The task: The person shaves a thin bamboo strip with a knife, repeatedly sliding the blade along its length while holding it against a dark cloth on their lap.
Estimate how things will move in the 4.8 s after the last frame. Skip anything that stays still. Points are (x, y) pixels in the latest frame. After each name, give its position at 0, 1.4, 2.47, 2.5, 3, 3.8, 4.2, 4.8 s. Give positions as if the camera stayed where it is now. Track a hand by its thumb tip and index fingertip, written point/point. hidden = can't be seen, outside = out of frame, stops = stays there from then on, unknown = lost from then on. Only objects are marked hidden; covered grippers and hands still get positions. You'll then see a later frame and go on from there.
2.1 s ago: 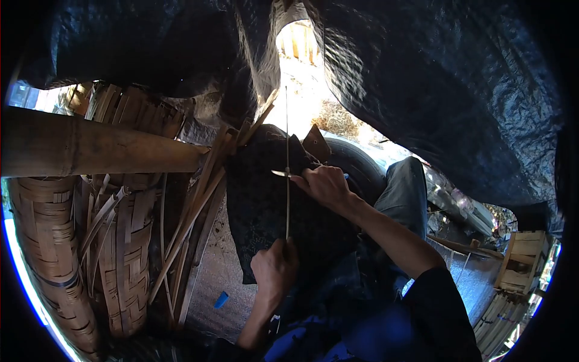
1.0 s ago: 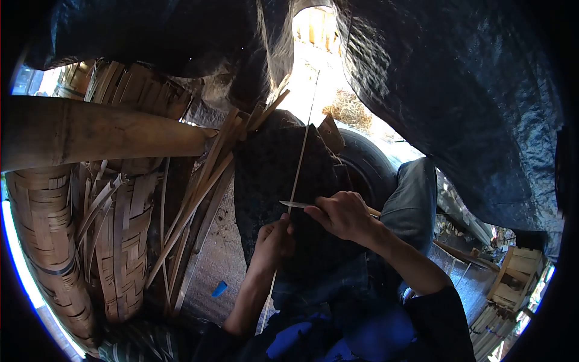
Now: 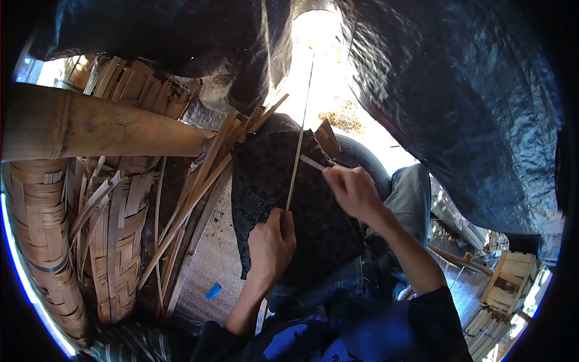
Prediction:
thin bamboo strip: (292, 184) (301, 204) (293, 188) (294, 189) (293, 202) (302, 195) (297, 197) (294, 205)
knife with blue handle: (324, 169) (338, 136) (317, 177) (315, 183) (308, 187) (325, 134) (314, 137) (308, 218)
left hand: (288, 214)/(284, 219) (294, 243)/(287, 254) (286, 208)/(295, 226) (285, 209)/(294, 226) (288, 216)/(295, 233) (291, 211)/(302, 227) (290, 223)/(301, 243) (289, 225)/(301, 246)
right hand: (327, 168)/(337, 185) (337, 132)/(344, 153) (320, 178)/(328, 190) (320, 183)/(331, 193) (311, 189)/(331, 193) (323, 135)/(324, 160) (310, 139)/(316, 153) (309, 220)/(327, 221)

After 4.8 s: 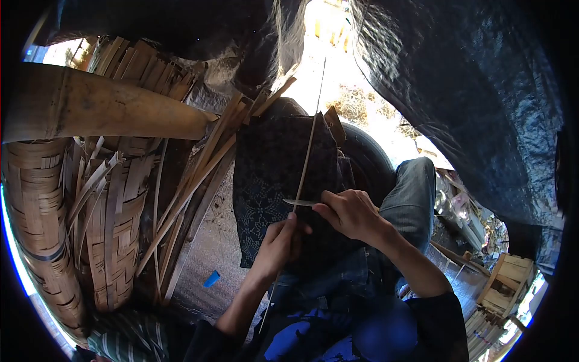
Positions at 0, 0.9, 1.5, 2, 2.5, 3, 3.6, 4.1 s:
thin bamboo strip: (299, 190) (299, 189) (303, 188) (299, 178) (298, 188) (299, 187) (309, 173) (313, 169)
knife with blue handle: (313, 205) (315, 202) (320, 180) (346, 190) (339, 196) (317, 200) (329, 140) (327, 186)
left hand: (293, 211)/(305, 234) (300, 216)/(304, 240) (293, 212)/(310, 235) (285, 202)/(293, 233) (288, 203)/(291, 219) (295, 207)/(298, 222) (303, 209)/(305, 220) (306, 198)/(305, 212)
right hand: (315, 206)/(333, 209) (316, 198)/(336, 200) (319, 187)/(328, 186) (347, 194)/(352, 203) (339, 201)/(349, 211) (315, 200)/(333, 203) (312, 143)/(308, 161) (327, 188)/(342, 196)

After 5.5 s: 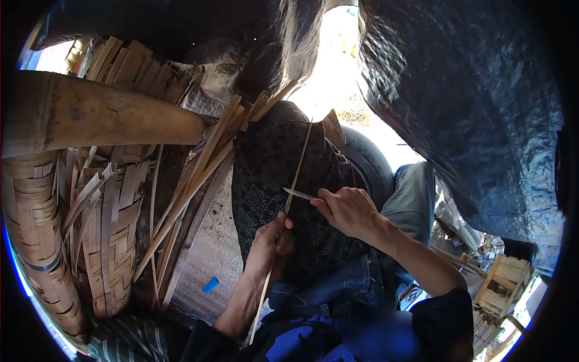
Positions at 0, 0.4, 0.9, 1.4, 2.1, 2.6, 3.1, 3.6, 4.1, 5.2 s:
thin bamboo strip: (289, 199) (292, 216) (307, 191) (310, 194) (309, 198) (294, 206) (293, 217) (317, 190) (318, 196) (307, 190)
knife with blue handle: (311, 198) (320, 152) (319, 202) (322, 207) (350, 132) (313, 211) (322, 155) (329, 153) (329, 214) (341, 193)
left hand: (279, 212)/(290, 224) (283, 226)/(293, 242) (300, 222)/(299, 237) (304, 224)/(293, 237) (299, 236)/(291, 252) (284, 214)/(289, 237) (288, 220)/(292, 240) (308, 220)/(312, 245) (315, 228)/(305, 245) (298, 221)/(304, 250)
right hand: (312, 201)/(328, 203) (323, 151)/(334, 158) (323, 202)/(336, 209) (322, 211)/(337, 217) (348, 124)/(354, 144) (315, 212)/(326, 221) (323, 156)/(336, 166) (316, 154)/(319, 170) (330, 217)/(349, 223) (344, 193)/(353, 206)

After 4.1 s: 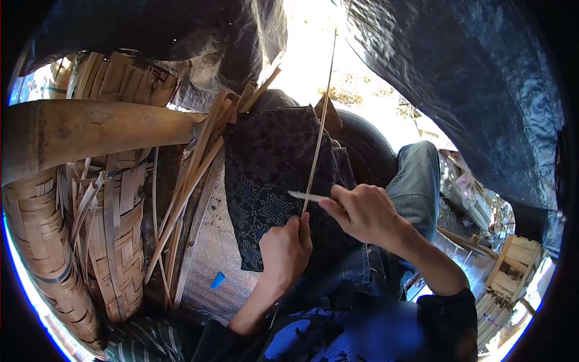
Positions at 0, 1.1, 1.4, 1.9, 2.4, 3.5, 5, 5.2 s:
thin bamboo strip: (310, 181) (294, 176) (284, 197) (284, 197) (284, 197) (295, 184) (296, 165) (290, 170)
knife with blue handle: (321, 199) (332, 176) (307, 202) (305, 188) (305, 186) (332, 170) (312, 131) (319, 143)
left hand: (308, 215)/(301, 233) (288, 209)/(297, 239) (276, 204)/(284, 230) unknown
right hand: (322, 202)/(346, 207) (335, 175)/(347, 189) (305, 205)/(327, 209) (299, 193)/(323, 194) (300, 189)/(322, 191) (332, 175)/(342, 182) (293, 134)/(298, 149) (312, 147)/(321, 159)

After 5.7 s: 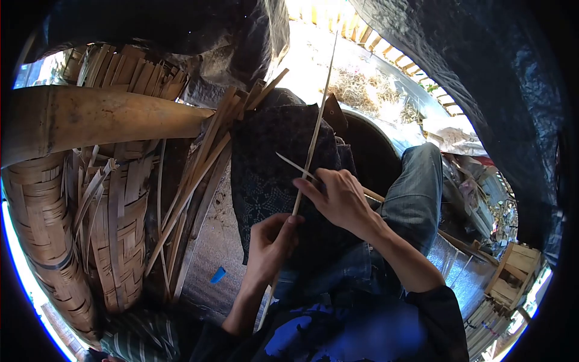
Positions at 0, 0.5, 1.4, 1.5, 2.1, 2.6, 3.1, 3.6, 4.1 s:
thin bamboo strip: (306, 172) (302, 173) (307, 177) (306, 177) (307, 188) (301, 182) (303, 166) (313, 152) (308, 161)
knife with blue handle: (310, 176) (311, 205) (325, 154) (314, 196) (341, 120) (320, 138) (335, 103) (329, 157) (319, 189)
left hand: (294, 218)/(303, 223) (292, 216)/(303, 233) (294, 225)/(303, 242) (295, 222)/(304, 240) (289, 251)/(293, 270) (284, 260)/(287, 277) (284, 261)/(288, 272) (302, 191)/(303, 204) (301, 198)/(296, 212)
right hand: (303, 179)/(324, 193) (312, 205)/(333, 213) (322, 158)/(342, 168) (317, 196)/(339, 203) (341, 122)/(354, 136) (321, 142)/(338, 150) (314, 106)/(319, 115) (336, 154)/(347, 171) (319, 191)/(340, 197)

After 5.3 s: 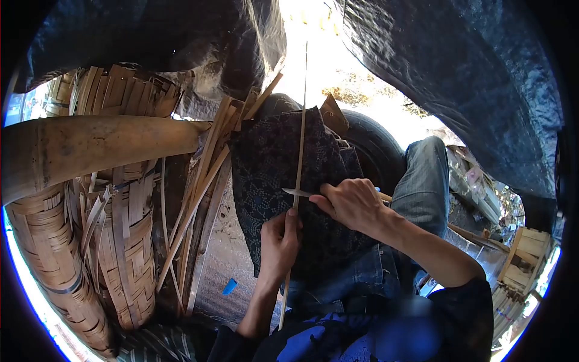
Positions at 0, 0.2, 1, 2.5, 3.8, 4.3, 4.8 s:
thin bamboo strip: (299, 183) (297, 187) (295, 193) (298, 210) (303, 190) (313, 184) (313, 197)
knife with blue handle: (312, 195) (309, 191) hidden (323, 114) (318, 163) (323, 206) (326, 168)
left hand: (291, 209)/(300, 230) (291, 209)/(300, 230) (283, 233)/(292, 254) (287, 251)/(294, 274) (291, 218)/(297, 246) (306, 215)/(309, 231) (305, 226)/(308, 245)
right hand: (311, 197)/(336, 201) (308, 193)/(333, 196) (332, 84)/(341, 103) (318, 117)/(335, 123) (321, 165)/(342, 174) (321, 207)/(344, 213) (325, 169)/(350, 182)

